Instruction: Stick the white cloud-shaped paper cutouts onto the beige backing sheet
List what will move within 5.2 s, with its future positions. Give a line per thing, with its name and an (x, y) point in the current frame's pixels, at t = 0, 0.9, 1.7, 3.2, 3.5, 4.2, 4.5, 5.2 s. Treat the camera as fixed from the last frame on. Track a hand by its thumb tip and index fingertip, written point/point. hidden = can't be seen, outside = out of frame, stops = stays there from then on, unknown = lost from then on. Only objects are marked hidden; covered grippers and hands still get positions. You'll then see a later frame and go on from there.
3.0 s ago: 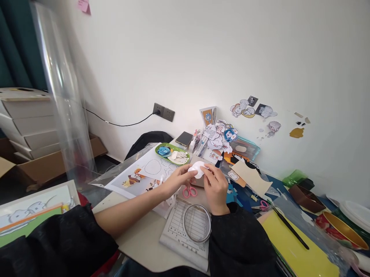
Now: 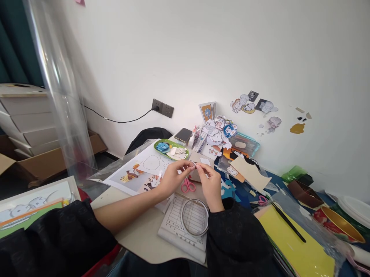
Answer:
white cloud-shaped paper cutout: (195, 165) (195, 166) (187, 156) (194, 165) (195, 165) (187, 150) (194, 155) (194, 166)
left hand: (194, 167)/(195, 168) (195, 167)/(195, 169) (185, 156)/(182, 155) (196, 168)/(196, 170) (195, 167)/(195, 170) (183, 156)/(181, 154) (189, 160)/(187, 160) (194, 169)/(195, 170)
right hand: (199, 166)/(194, 166) (202, 166)/(198, 166) (180, 181)/(174, 184) (199, 167)/(194, 167) (200, 167)/(198, 168) (182, 180)/(177, 183) (195, 171)/(190, 169) (198, 169)/(193, 167)

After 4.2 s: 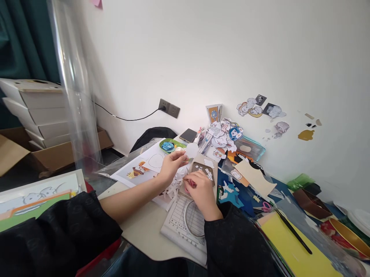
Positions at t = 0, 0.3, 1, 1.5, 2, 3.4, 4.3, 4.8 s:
white cloud-shaped paper cutout: (192, 150) (199, 156) (199, 166) (200, 167) (200, 165) (192, 152) (198, 169) (199, 166)
left hand: (189, 155)/(186, 154) (194, 160)/(192, 160) (199, 169)/(200, 171) (199, 169)/(200, 171) (200, 169)/(200, 170) (192, 160)/(189, 160) (200, 166)/(198, 167) (200, 167)/(199, 168)
right hand: (186, 180)/(181, 182) (200, 171)/(195, 169) (202, 169)/(198, 167) (203, 169)/(199, 167) (207, 169)/(204, 168) (193, 178)/(185, 179) (208, 167)/(202, 164) (204, 169)/(202, 169)

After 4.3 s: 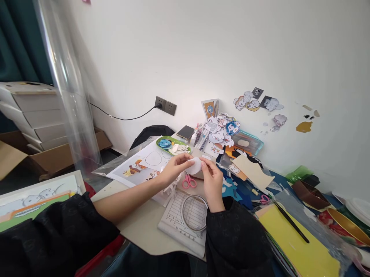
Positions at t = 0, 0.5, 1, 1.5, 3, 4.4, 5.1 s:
white cloud-shaped paper cutout: (194, 165) (195, 162) (196, 163) (195, 163) (200, 166) (217, 179) (214, 182)
left hand: (196, 162)/(194, 163) (195, 163)/(195, 164) (196, 164)/(198, 165) (196, 164)/(198, 164) (196, 166)/(191, 154) (221, 183)/(212, 177) (214, 175)/(204, 153)
right hand: (203, 162)/(198, 160) (200, 165)/(198, 164) (200, 163)/(196, 163) (200, 163)/(196, 162) (208, 159)/(189, 170) (240, 161)/(215, 149) (239, 162)/(213, 148)

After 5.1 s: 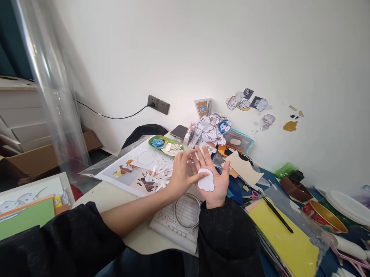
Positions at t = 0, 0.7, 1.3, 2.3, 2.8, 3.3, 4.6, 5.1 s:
white cloud-shaped paper cutout: (206, 180) (206, 181) (207, 180) (202, 180) (203, 179) (204, 178) (192, 174) (201, 167)
left hand: (206, 173)/(196, 151) (200, 169)/(200, 172) (205, 175)/(200, 177) (208, 182)/(198, 173) (209, 185)/(202, 168) (204, 177)/(200, 171) (195, 159)/(186, 152) (196, 163)/(195, 161)
right hand: (229, 160)/(204, 147) (230, 160)/(205, 148) (227, 159)/(203, 151) (201, 164)/(200, 159) (205, 167)/(203, 159) (206, 168)/(205, 161) (214, 159)/(186, 156) (224, 158)/(201, 152)

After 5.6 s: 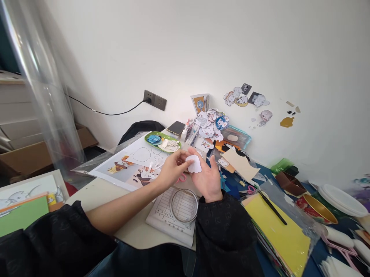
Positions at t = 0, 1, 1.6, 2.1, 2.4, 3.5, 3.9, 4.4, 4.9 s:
white cloud-shaped paper cutout: (194, 164) (198, 168) (204, 161) (200, 171) (225, 167) (233, 168) (223, 167) (217, 167) (221, 168)
white cloud-shaped paper cutout: (198, 152) (198, 152) (198, 152) (198, 152) (198, 152) (198, 152) (210, 150) (205, 154) (209, 161)
left hand: (195, 161)/(191, 159) (201, 169)/(194, 166) (198, 163)/(194, 162) (202, 170)/(190, 164) (186, 145)/(185, 151) (203, 142)/(204, 141) (212, 144)/(216, 142) (207, 150)/(211, 144) (211, 154)/(213, 154)
right hand: (212, 154)/(192, 148) (222, 154)/(197, 146) (232, 157)/(212, 147) (220, 158)/(195, 149) (242, 161)/(229, 146) (253, 163)/(240, 149) (230, 153)/(221, 150) (224, 156)/(219, 151) (241, 158)/(225, 146)

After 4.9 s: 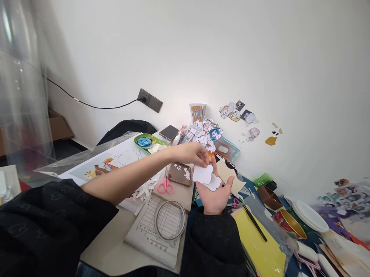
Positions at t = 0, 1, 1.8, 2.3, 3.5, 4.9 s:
white cloud-shaped paper cutout: (213, 182) (216, 186) (217, 183) (215, 182) (212, 181) (213, 169)
white cloud-shaped paper cutout: (202, 174) (206, 192) (208, 190) (210, 168) hidden hidden
left hand: (205, 167)/(207, 167) (211, 187)/(230, 184) (208, 191)/(216, 179) (211, 161)/(209, 162) (205, 163)/(208, 162) (211, 165)/(212, 168)
right hand: (233, 174)/(219, 160) (234, 174)/(215, 158) (232, 177)/(222, 165) (229, 179)/(221, 159) (232, 175)/(223, 161) (232, 174)/(227, 166)

